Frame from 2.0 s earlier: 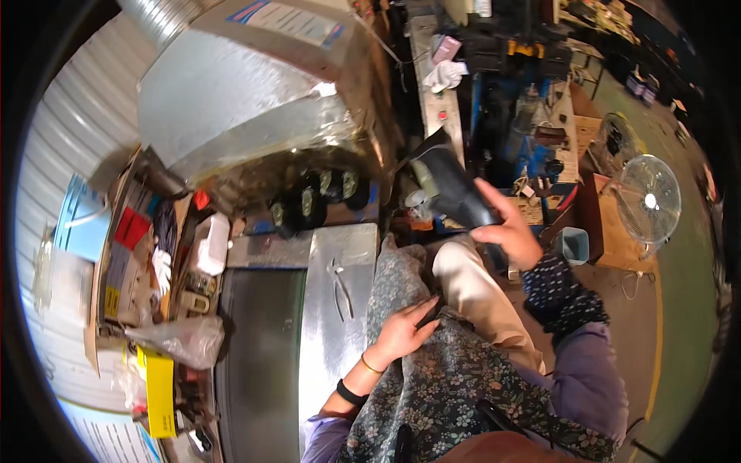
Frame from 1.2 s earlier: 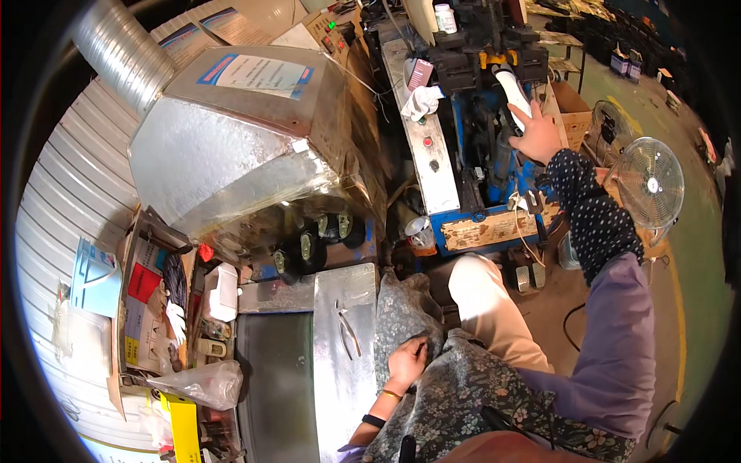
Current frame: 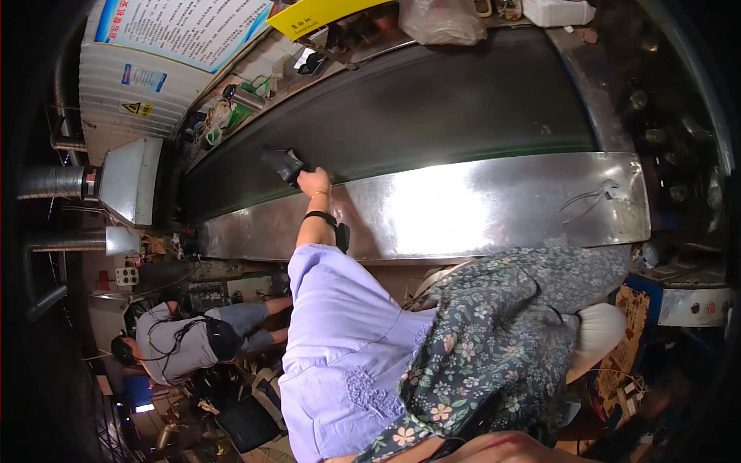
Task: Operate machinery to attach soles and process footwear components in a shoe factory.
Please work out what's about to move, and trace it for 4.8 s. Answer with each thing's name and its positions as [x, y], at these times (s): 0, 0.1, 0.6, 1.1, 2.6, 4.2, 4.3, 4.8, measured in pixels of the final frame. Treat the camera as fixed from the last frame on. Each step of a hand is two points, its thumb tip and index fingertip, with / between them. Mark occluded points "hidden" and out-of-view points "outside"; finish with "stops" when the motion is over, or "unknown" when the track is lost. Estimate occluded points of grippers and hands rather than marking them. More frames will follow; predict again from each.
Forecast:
black leather shoe on a green last: [286, 166] [285, 164] [292, 154] [478, 103] [580, 318] [564, 299] [564, 285] [564, 279]
left hand: [318, 168]/[305, 172] [304, 172]/[297, 179] [301, 146]/[300, 151] [454, 125]/[458, 86] [587, 280]/[607, 253] [599, 245]/[602, 250] [593, 229]/[593, 240] [582, 261]/[559, 262]
right hand: [676, 382]/[680, 383] [653, 374]/[659, 373] [601, 354]/[613, 342] [602, 322]/[608, 315] [602, 276]/[614, 261] [571, 302]/[579, 295] [575, 296]/[584, 290] [580, 287]/[586, 281]

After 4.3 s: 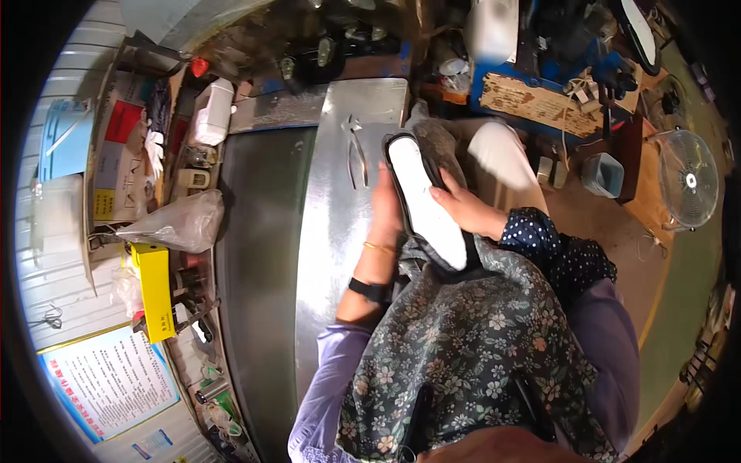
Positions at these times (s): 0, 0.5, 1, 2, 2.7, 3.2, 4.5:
black leather shoe on a green last: [638, 32] [638, 32] [638, 32] [535, 67] [256, 115] [275, 74] [275, 74]
black leather shoe on a green last: [425, 203] [420, 201] [423, 199] [329, 206] stops
left hand: [378, 161]/[395, 158] [395, 186]/[403, 203] [417, 224]/[413, 214] [374, 152]/[421, 151] [247, 115]/[248, 120] [297, 73]/[284, 63] [350, 225]/[314, 216]
right hand: [435, 195]/[445, 173] [426, 187]/[436, 170] [434, 192]/[446, 170] [573, 126]/[581, 74] [495, 158]/[492, 150] [483, 152]/[479, 144] [466, 163]/[464, 159]

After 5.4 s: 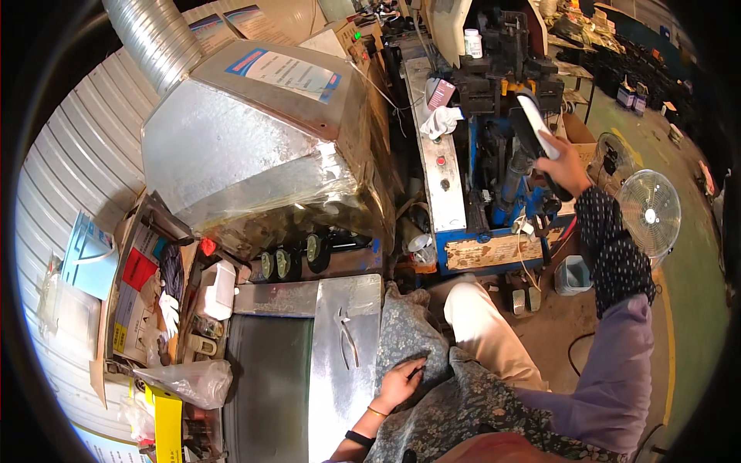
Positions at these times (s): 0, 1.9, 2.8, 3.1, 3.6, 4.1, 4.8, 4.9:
black leather shoe on a green last: [536, 134] hidden hidden hidden hidden [546, 147] stops
black leather shoe on a green last: outside outside outside [263, 443] [277, 418] [408, 397] [420, 387] [418, 387]
left hand: [422, 373]/[424, 361] outside outside [287, 451]/[262, 442] [297, 425]/[300, 426] [375, 352]/[380, 339] [412, 363]/[386, 341] [410, 361]/[384, 341]

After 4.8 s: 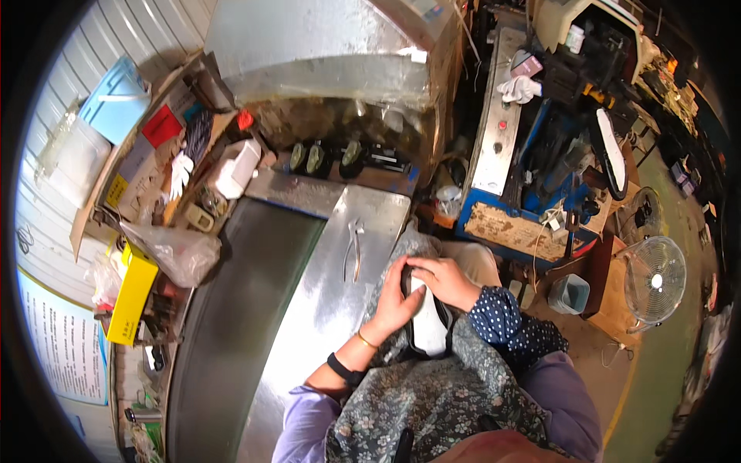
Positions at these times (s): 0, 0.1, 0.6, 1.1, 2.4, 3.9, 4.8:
black leather shoe on a green last: [610, 153] [610, 153] [610, 153] [610, 153] [610, 153] [430, 269] [378, 171]
black leather shoe on a green last: [427, 313] [425, 313] [419, 308] [422, 303] [410, 295] [333, 275] [330, 295]
left hand: [421, 290]/[404, 257] [418, 287]/[402, 257] [409, 277]/[400, 261] [409, 271]/[400, 259] [402, 307]/[387, 301] [374, 244]/[401, 254] [336, 285]/[310, 264]
right hand: [417, 273]/[411, 261] [414, 272]/[410, 259] [440, 270]/[429, 286] [425, 280]/[426, 280] [417, 292]/[425, 273] [475, 275]/[458, 274] [450, 297]/[447, 290]

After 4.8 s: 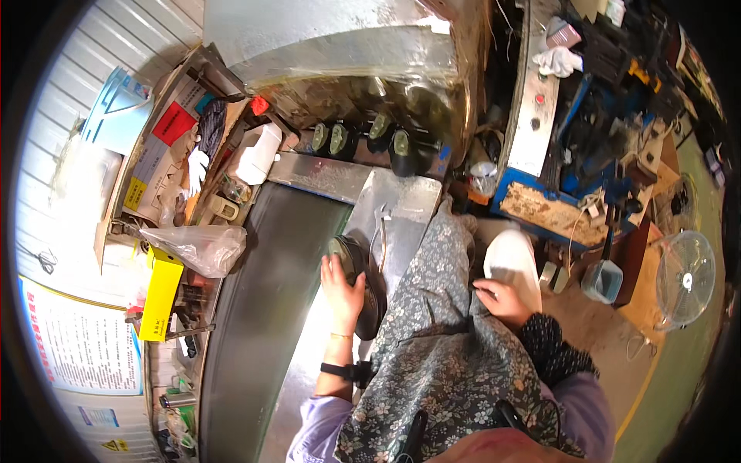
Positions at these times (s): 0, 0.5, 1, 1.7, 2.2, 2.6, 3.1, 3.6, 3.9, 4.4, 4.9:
black leather shoe on a green last: [357, 287] [422, 240] [664, 148] [652, 121] [650, 103] [650, 93] stops
left hand: [362, 277]/[335, 257] [401, 270]/[411, 251] [450, 309]/[455, 300] [453, 302]/[456, 296] [454, 299]/[455, 294] stops
right hand: [479, 293]/[477, 285] [432, 297]/[450, 238] [650, 168]/[666, 140] [633, 148]/[646, 120] [632, 123]/[642, 100] [633, 107]/[642, 86] [636, 108]/[643, 85] [636, 108]/[644, 85] [640, 100]/[647, 80] [639, 98]/[654, 85] [640, 97]/[654, 89]

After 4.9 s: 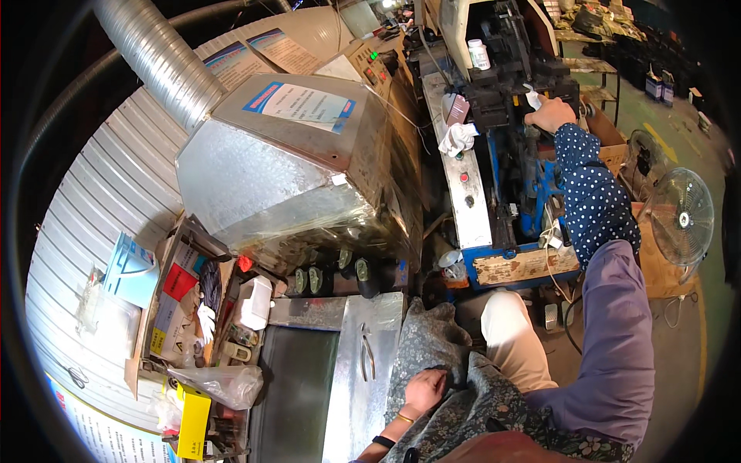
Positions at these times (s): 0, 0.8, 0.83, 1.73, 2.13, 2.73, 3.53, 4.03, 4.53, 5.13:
black leather shoe on a green last: [537, 106] [511, 203] [496, 224] [322, 289] [332, 275] stops
black leather shoe on a green last: hidden outside outside outside outside outside [341, 373] [431, 381] stops
left hand: [444, 378]/[444, 374] [409, 365]/[425, 361] [397, 359]/[419, 355] [330, 291]/[314, 291] [342, 283]/[324, 275] outside [354, 405]/[351, 397] [428, 357]/[403, 331] [415, 347]/[396, 330] [415, 355]/[406, 343]
right hand: [530, 122]/[543, 99] [535, 245]/[531, 203] [526, 268]/[517, 228] [484, 354]/[479, 349] [475, 357]/[469, 351] [459, 357]/[457, 354] [360, 336]/[360, 306] [411, 352]/[408, 342] [434, 361]/[438, 352] [428, 364]/[439, 362]

